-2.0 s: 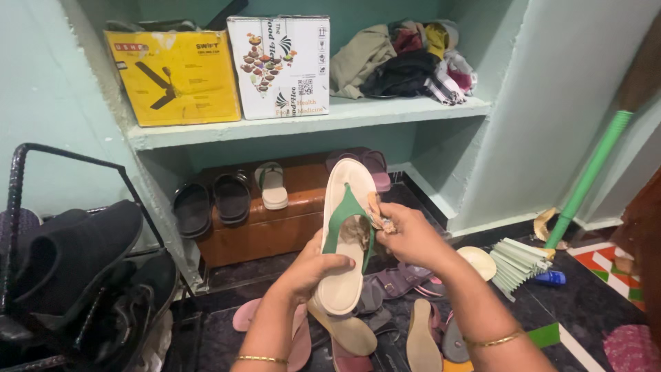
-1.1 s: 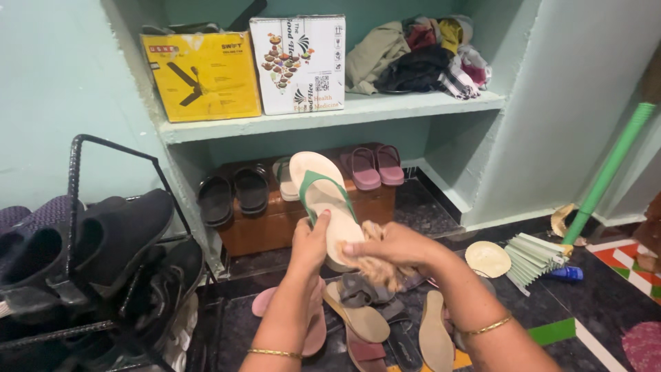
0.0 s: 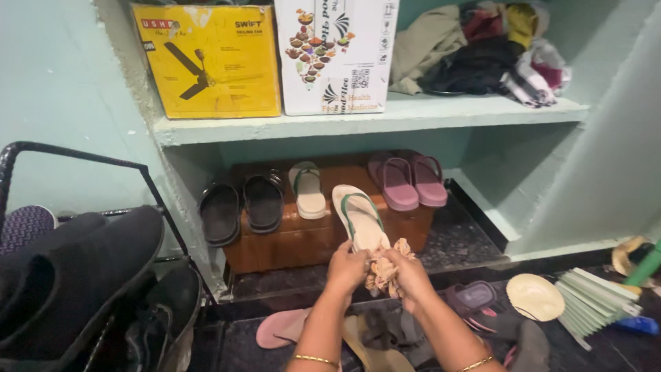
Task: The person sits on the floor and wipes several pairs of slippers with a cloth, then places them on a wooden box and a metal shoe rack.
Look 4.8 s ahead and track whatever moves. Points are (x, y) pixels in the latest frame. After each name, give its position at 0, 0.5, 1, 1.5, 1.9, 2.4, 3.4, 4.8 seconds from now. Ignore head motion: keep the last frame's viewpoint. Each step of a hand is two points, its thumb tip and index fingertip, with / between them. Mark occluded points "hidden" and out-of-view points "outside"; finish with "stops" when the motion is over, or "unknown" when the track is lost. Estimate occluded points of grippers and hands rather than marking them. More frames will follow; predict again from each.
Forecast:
cream flip-flop with green strap: (360, 220) (349, 198) (332, 185) stops
orange patterned cloth: (386, 269) (363, 232) (345, 215) (349, 221) (348, 201) (374, 262) (449, 325) (451, 312)
left hand: (367, 251)/(361, 241) (348, 238)/(348, 227) (327, 228)/(314, 214) (331, 222)/(317, 206) (353, 214)/(357, 204) (375, 271)/(364, 251) (385, 304)/(385, 287) (402, 337)/(384, 337)
right hand: (388, 252)/(380, 255) (362, 224)/(367, 218) (345, 204)/(344, 202) (350, 206)/(353, 205) (357, 202)/(359, 201) (398, 254)/(394, 212) (450, 308)/(450, 298) (460, 288)/(449, 293)

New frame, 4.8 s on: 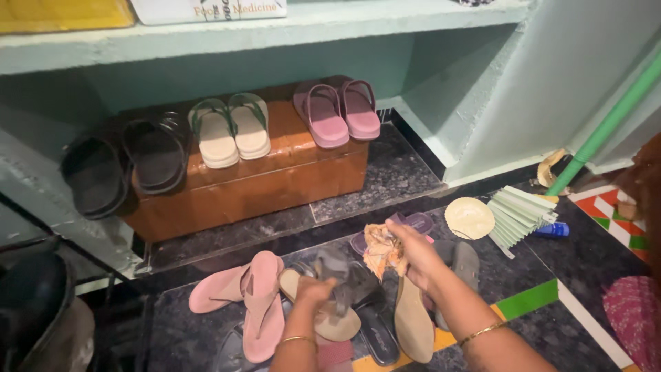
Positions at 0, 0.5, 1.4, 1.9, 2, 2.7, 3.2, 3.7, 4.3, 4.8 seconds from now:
orange patterned cloth: (381, 249) (365, 202) hidden (342, 232) (379, 178) (296, 227) (340, 216) (216, 304) (314, 265) (338, 180)
grey sandal with tan sole: (335, 277) (365, 204) outside (249, 290) (215, 276) (218, 257) (308, 289) (237, 243) (293, 301) (313, 313)
left hand: (338, 278)/(321, 280) (330, 217)/(355, 209) outside/(115, 313) (200, 267)/(260, 240) (178, 255)/(240, 238) (179, 246)/(249, 227) (264, 267)/(311, 254) (201, 247)/(256, 235) (233, 247)/(317, 247) (268, 250)/(321, 257)
right hand: (389, 222)/(379, 228) (392, 203)/(393, 183) unknown

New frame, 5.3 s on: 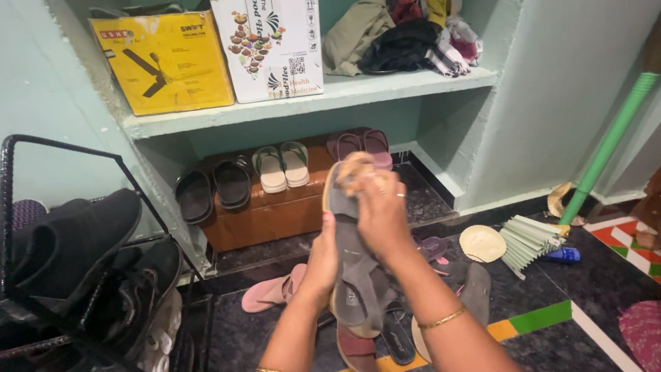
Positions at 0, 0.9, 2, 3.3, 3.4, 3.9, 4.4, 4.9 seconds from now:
orange patterned cloth: (355, 173) (340, 180) (361, 289) (339, 206) (335, 199) (334, 191) (365, 210) (372, 223)
grey sandal with tan sole: (351, 248) (299, 220) (317, 233) (326, 167) (324, 164) stops
left hand: (325, 213)/(354, 226) (263, 208)/(304, 198) (334, 231)/(335, 239) (322, 196)/(318, 192) (317, 196)/(315, 191) (323, 198)/(321, 194) (345, 200)/(341, 191) (350, 224)/(347, 207)
right hand: (361, 199)/(358, 183) (344, 203)/(345, 189) (336, 251)/(341, 272) (335, 190)/(336, 191) (333, 181)/(332, 183) (349, 166)/(336, 178) (374, 190)/(370, 200) (380, 207)/(379, 198)

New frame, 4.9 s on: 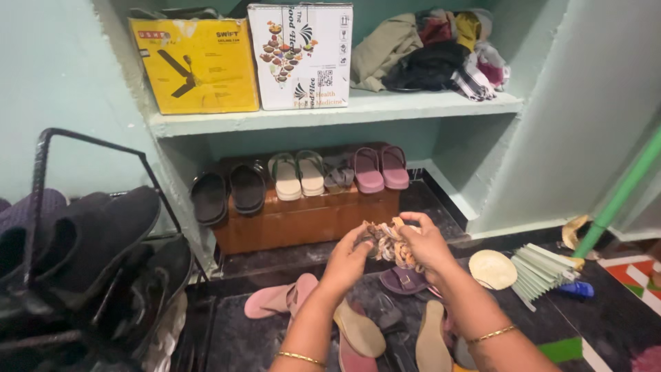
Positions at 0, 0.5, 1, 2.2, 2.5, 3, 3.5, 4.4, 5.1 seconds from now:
orange patterned cloth: (390, 244) (418, 263) (440, 264) (418, 275) (426, 251) (437, 237) (374, 251) (383, 218) (374, 213)
grey sandal with tan sole: (358, 329) (358, 329) (358, 329) (379, 303) (427, 287) (418, 269) (341, 222) (369, 216) (317, 209)
left hand: (369, 243)/(366, 226) (362, 274)/(356, 249) (388, 269)/(381, 251) (389, 277)/(376, 261) (418, 251)/(400, 236) (440, 258)/(438, 228) (349, 216)/(378, 219) (362, 223)/(362, 200) (297, 205)/(322, 205)
right hand: (400, 229)/(399, 219) (421, 237)/(414, 228) (449, 251)/(444, 238) (422, 267)/(419, 264) (432, 243)/(426, 243) (447, 223)/(446, 221) (383, 279)/(375, 253) (385, 223)/(384, 202) (408, 231)/(403, 210)

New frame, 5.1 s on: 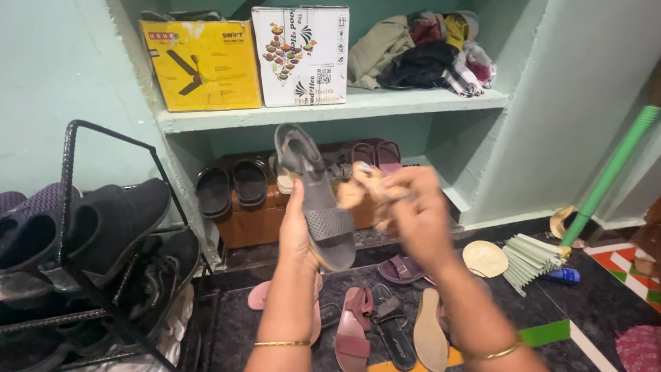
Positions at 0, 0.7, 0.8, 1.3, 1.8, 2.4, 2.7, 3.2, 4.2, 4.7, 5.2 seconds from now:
orange patterned cloth: (368, 189) (337, 211) (351, 223) (395, 217) (403, 243) (359, 213) (337, 247) (357, 214) (394, 271) (367, 274) (351, 248)
grey sandal with tan sole: (315, 198) (359, 194) (359, 217) (370, 239) (361, 178) (377, 185) (311, 194) (335, 195) (340, 226) (340, 208) (329, 192)
left hand: (297, 186)/(320, 187) (334, 195)/(355, 196) (352, 204)/(367, 202) (372, 226)/(386, 220) (334, 198)/(355, 194) (351, 203)/(370, 206) (287, 202)/(312, 198) (325, 205)/(339, 201) (345, 226)/(350, 233) (338, 220)/(345, 222) (328, 211)/(334, 207)
right hand: (399, 205)/(393, 186) (345, 245)/(334, 238) (363, 227)/(354, 219) (391, 221)/(402, 173) (386, 216)/(378, 213) (363, 215)/(366, 197) (348, 251)/(342, 247) (353, 220)/(357, 211) (366, 234)/(366, 239) (348, 229)/(344, 252) (343, 216)/(337, 227)

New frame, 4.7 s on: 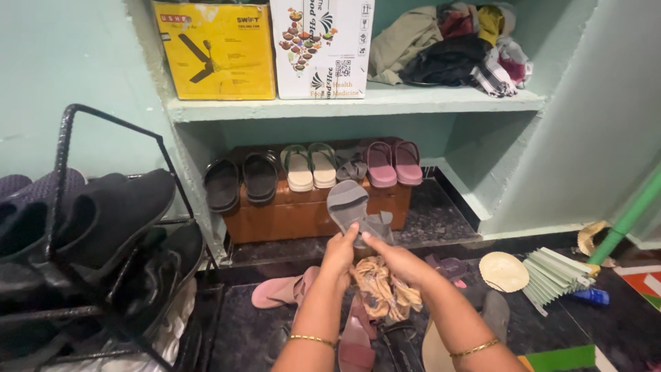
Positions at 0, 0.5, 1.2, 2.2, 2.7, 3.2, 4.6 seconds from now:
orange patterned cloth: (384, 287) (367, 257) (354, 191) (337, 200) (336, 200) (268, 233) (293, 188)
grey sandal with tan sole: (351, 163) (351, 163) hidden (353, 173) (351, 165) (289, 162) (215, 173)
grey sandal with tan sole: (357, 213) (346, 194) (355, 154) (352, 155) (348, 145) (262, 150) (198, 157)
black slide slipper: (222, 184) (222, 184) (222, 184) (222, 184) (222, 184) (222, 184) (248, 184)
black slide slipper: (260, 176) (260, 176) (260, 176) (260, 176) (260, 176) (260, 176) (272, 161)
left hand: (355, 225)/(362, 227) (344, 214)/(351, 210) (334, 193)/(319, 188) (322, 199)/(311, 196) (318, 186)/(308, 182) (260, 169)/(244, 174) (200, 169)/(199, 162)
right hand: (366, 237)/(360, 261) (361, 221)/(354, 232) (359, 162)/(347, 173) (347, 175)/(347, 184) (345, 174)/(340, 181) (268, 197)/(265, 201) (258, 171)/(264, 174)

